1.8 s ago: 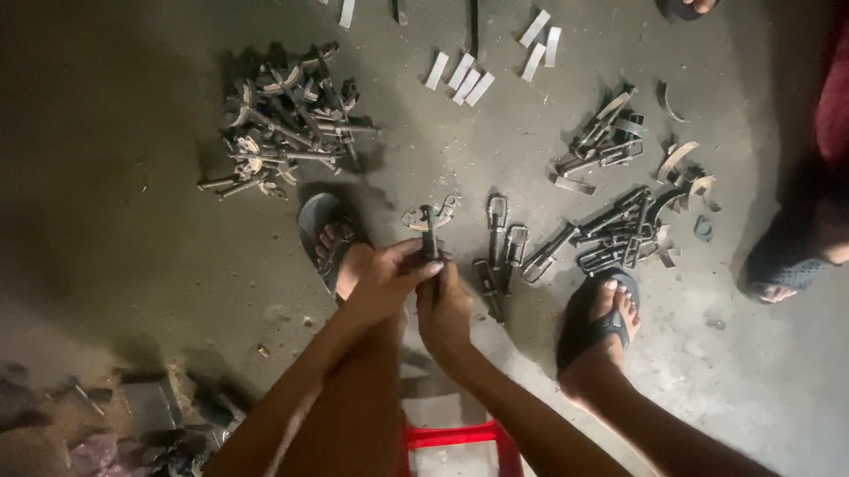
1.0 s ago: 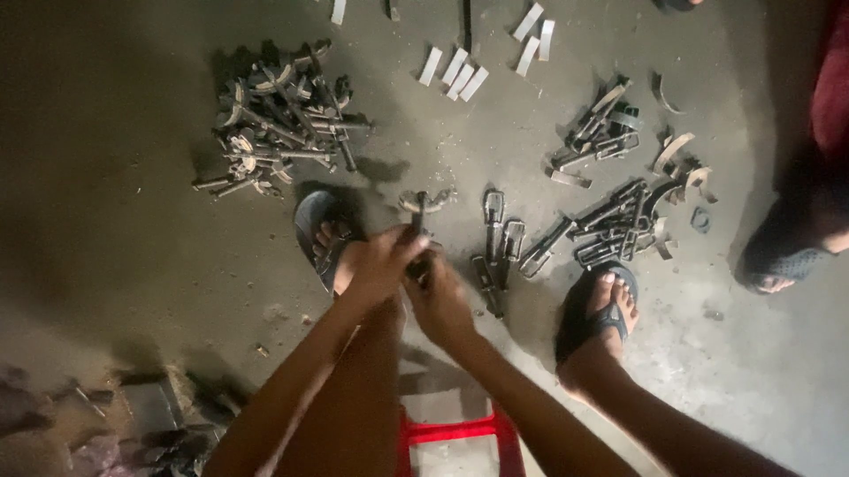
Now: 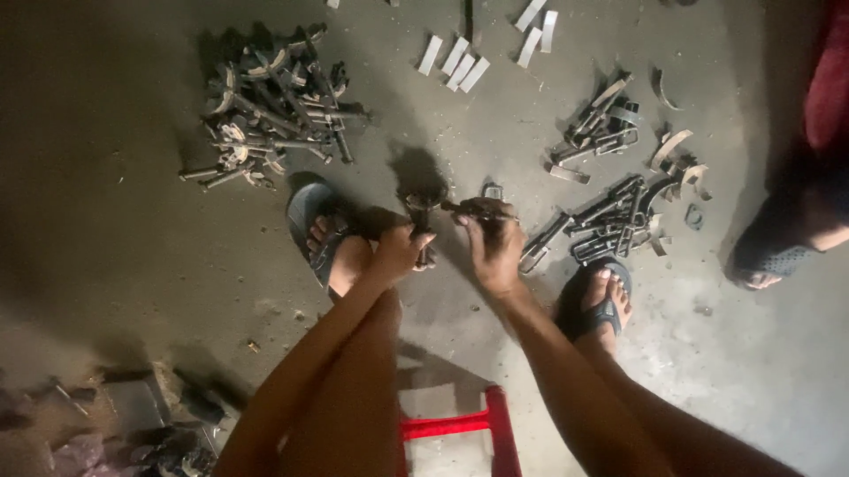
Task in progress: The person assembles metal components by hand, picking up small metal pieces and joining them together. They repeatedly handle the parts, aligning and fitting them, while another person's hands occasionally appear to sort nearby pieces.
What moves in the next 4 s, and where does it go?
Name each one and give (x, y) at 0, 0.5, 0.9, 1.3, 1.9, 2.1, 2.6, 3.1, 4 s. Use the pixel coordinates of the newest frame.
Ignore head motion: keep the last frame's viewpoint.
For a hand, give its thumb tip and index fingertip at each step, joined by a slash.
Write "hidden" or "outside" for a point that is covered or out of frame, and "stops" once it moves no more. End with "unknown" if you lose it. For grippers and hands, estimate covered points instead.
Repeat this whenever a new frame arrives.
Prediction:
bolt clamp with stacked curved strips: (422, 215) (420, 209) (421, 203) (427, 210) (412, 260) (411, 259) (404, 253) (402, 264) (410, 250)
bolt clamp with rectangular loop: (478, 212) (464, 208) (487, 205) (443, 258) (464, 314) (471, 313) (466, 276) (452, 281) (457, 285)
left hand: (433, 238)/(428, 250) (436, 244)/(429, 253) (431, 243)/(427, 245) (440, 232)/(424, 233) (432, 259)/(425, 211) (427, 259)/(417, 212) (427, 265)/(398, 233) (440, 282)/(421, 266) (417, 258)/(399, 222)
right hand: (454, 217)/(473, 206) (449, 218)/(465, 201) (471, 214)/(489, 206) (421, 252)/(429, 262) (448, 289)/(456, 299) (458, 282)/(465, 298) (439, 276)/(455, 256) (430, 281)/(451, 275) (464, 246)/(451, 272)

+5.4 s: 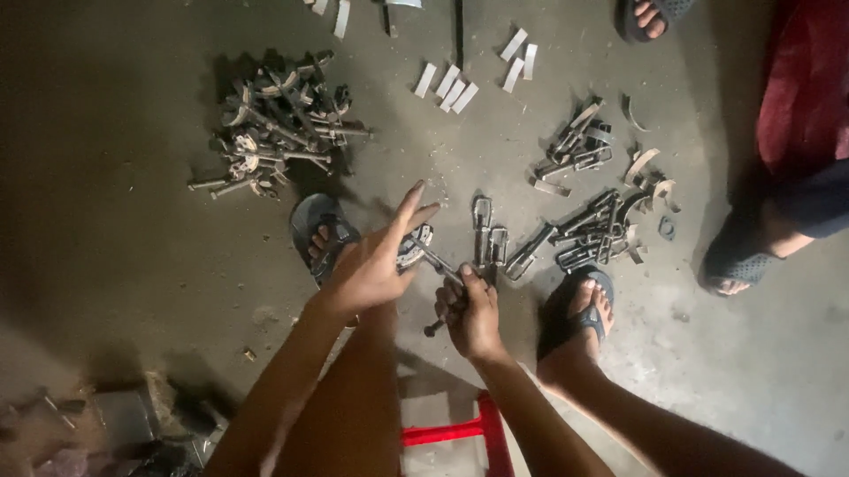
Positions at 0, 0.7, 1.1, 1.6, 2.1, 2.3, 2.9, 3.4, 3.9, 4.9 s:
bolt clamp with stacked curved strips: (424, 252) (422, 246) (396, 214) (294, 44) (225, 131) (236, 137) (193, 109) stops
bolt clamp with rectangular loop: (450, 311) (463, 299) (419, 236) hidden hidden hidden (452, 243) (453, 253) stops
bolt clamp with rectangular loop: (581, 256) (581, 256) (581, 256) (581, 256) (581, 256) (581, 256) (581, 256) (595, 256) (610, 256) (393, 208)
left hand: (414, 272)/(416, 180) (401, 253)/(371, 221) (397, 247)/(392, 236) (384, 243)/(388, 234) (381, 253)/(380, 255) (384, 254)/(380, 254) (404, 242)/(401, 234) (404, 246)/(404, 234) (405, 246)/(403, 240) (386, 189)/(379, 188)
right hand: (462, 266)/(461, 295) (447, 287)/(442, 283) (412, 226)/(409, 222) (263, 32)/(285, 51) (234, 157)/(238, 168) (247, 164)/(250, 174) (443, 242)/(464, 226) (588, 213)/(596, 223) (620, 232)/(630, 252) (452, 108)/(455, 98)

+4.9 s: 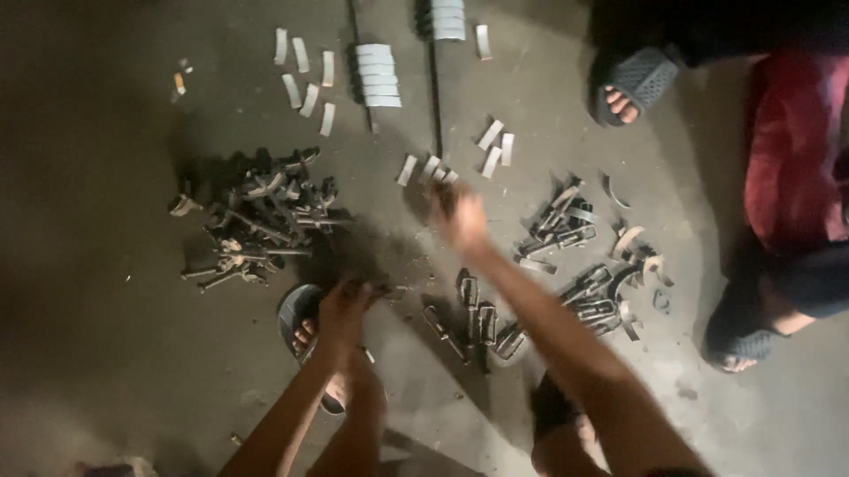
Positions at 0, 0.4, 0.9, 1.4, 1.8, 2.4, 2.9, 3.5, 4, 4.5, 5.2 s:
bolt clamp with rectangular loop: (381, 290) (374, 290) (373, 291) (369, 281) (360, 278) (371, 279) (362, 287) (363, 287) (366, 281) stops
pale gray metal strip: (450, 34) (444, 34) (427, 142) (408, 254) (393, 286) (387, 286) (381, 288) (383, 288) (378, 285) hidden hidden
pale metal strip with orange underside: (448, 179) (448, 179) (448, 179) (448, 179) (448, 179) (448, 179) (445, 179) (450, 177) (392, 291) stops
curved dull metal strip: (536, 265) (536, 265) (536, 265) (536, 265) (536, 265) (536, 265) (536, 265) (536, 265) (536, 265) (536, 265) (519, 262)
left hand: (368, 282)/(363, 277) (367, 294)/(376, 288) (362, 295)/(363, 284) (354, 286)/(334, 282) (342, 284)/(337, 273) (345, 287)/(340, 276) (344, 284)/(338, 273) (345, 286)/(341, 275) (347, 284)/(343, 276) (352, 287)/(345, 278) (355, 284)/(345, 276)
right hand: (433, 197)/(437, 186) (433, 62)/(432, 31) (439, 69)/(427, 35) (423, 257)/(430, 258) (420, 284)/(416, 291) (416, 279)/(426, 286) (431, 198)/(453, 196) (448, 194)/(460, 192) (409, 302)/(407, 306) (389, 289)/(392, 289) (532, 266)/(540, 269)

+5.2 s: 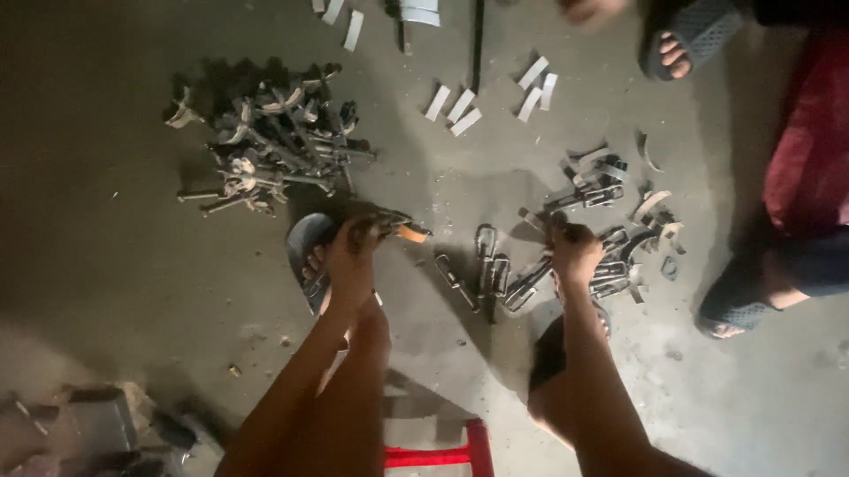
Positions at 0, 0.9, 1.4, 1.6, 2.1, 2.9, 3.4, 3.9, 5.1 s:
bolt clamp with rectangular loop: (395, 224) (397, 224) (400, 221) (403, 221) (411, 215) (416, 213) (414, 224) (437, 237) (437, 270)
curved dull metal strip: (537, 223) (413, 233) (408, 228) (407, 228) hidden hidden hidden hidden hidden
left hand: (378, 228)/(365, 219) (384, 217)/(374, 210) (385, 218)/(375, 216) (386, 217)/(377, 219) (408, 215)/(388, 201) (407, 214)/(399, 208) (424, 236)/(374, 183) (425, 233)/(405, 210) (429, 286)/(438, 231)
right hand: (551, 227)/(558, 232) (432, 247)/(438, 244) (431, 237)/(430, 233) (425, 239)/(425, 229) (422, 235)/(427, 229) (421, 237)/(423, 226) (410, 228)/(413, 214) (446, 252)/(451, 246) (444, 271)/(444, 263)

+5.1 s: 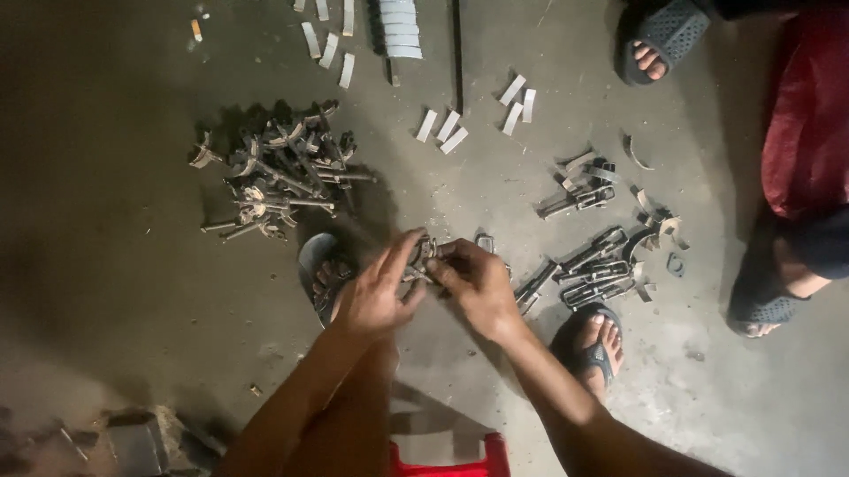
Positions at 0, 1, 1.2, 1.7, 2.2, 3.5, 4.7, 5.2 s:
bolt clamp with rectangular loop: (426, 266) (423, 265) (423, 264) (419, 264) (418, 265) (415, 268) (412, 282) (406, 284)
left hand: (422, 284)/(425, 231) (421, 281)/(418, 228) (417, 276)/(414, 228) (414, 272)/(411, 222) (411, 270)/(407, 219) (408, 289)/(410, 233) (398, 291)/(408, 243) (394, 296)/(395, 243)
right hand: (430, 265)/(432, 259) (432, 286)/(436, 257) (426, 286)/(441, 272) (431, 287)/(437, 263) (437, 297)/(448, 283) (446, 294)/(451, 304) (449, 288)/(435, 324) (425, 312)/(437, 311)

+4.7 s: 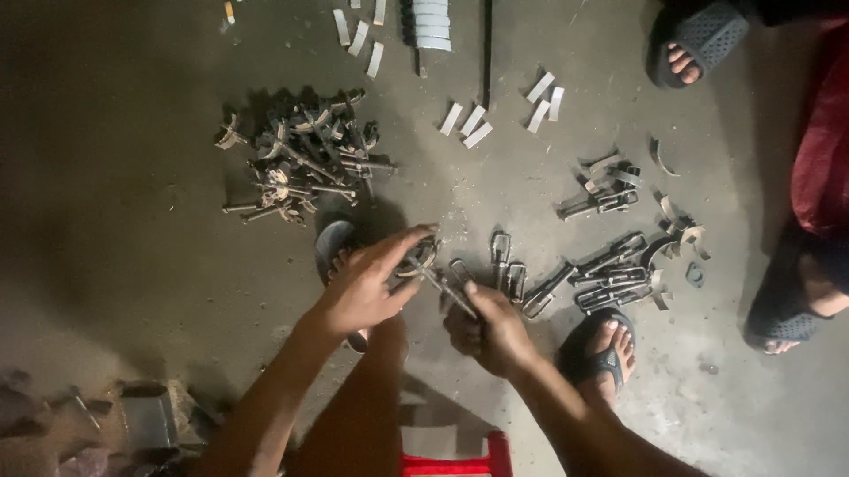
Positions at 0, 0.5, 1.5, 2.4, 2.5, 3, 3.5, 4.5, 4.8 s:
left hand: (417, 281)/(430, 233) (412, 286)/(416, 233) (431, 298)/(440, 239) (428, 296)/(437, 237) (429, 296)/(438, 238) (429, 296)/(438, 240) (431, 293)/(437, 238) (412, 288)/(407, 247) (414, 286)/(413, 243)
right hand: (468, 281)/(451, 316) (441, 304)/(453, 304) (440, 275)/(439, 271) (435, 274)/(435, 272) (434, 274)/(433, 271) (433, 273)/(430, 273) (435, 277)/(436, 272) (453, 296)/(460, 336) (447, 310)/(457, 310)

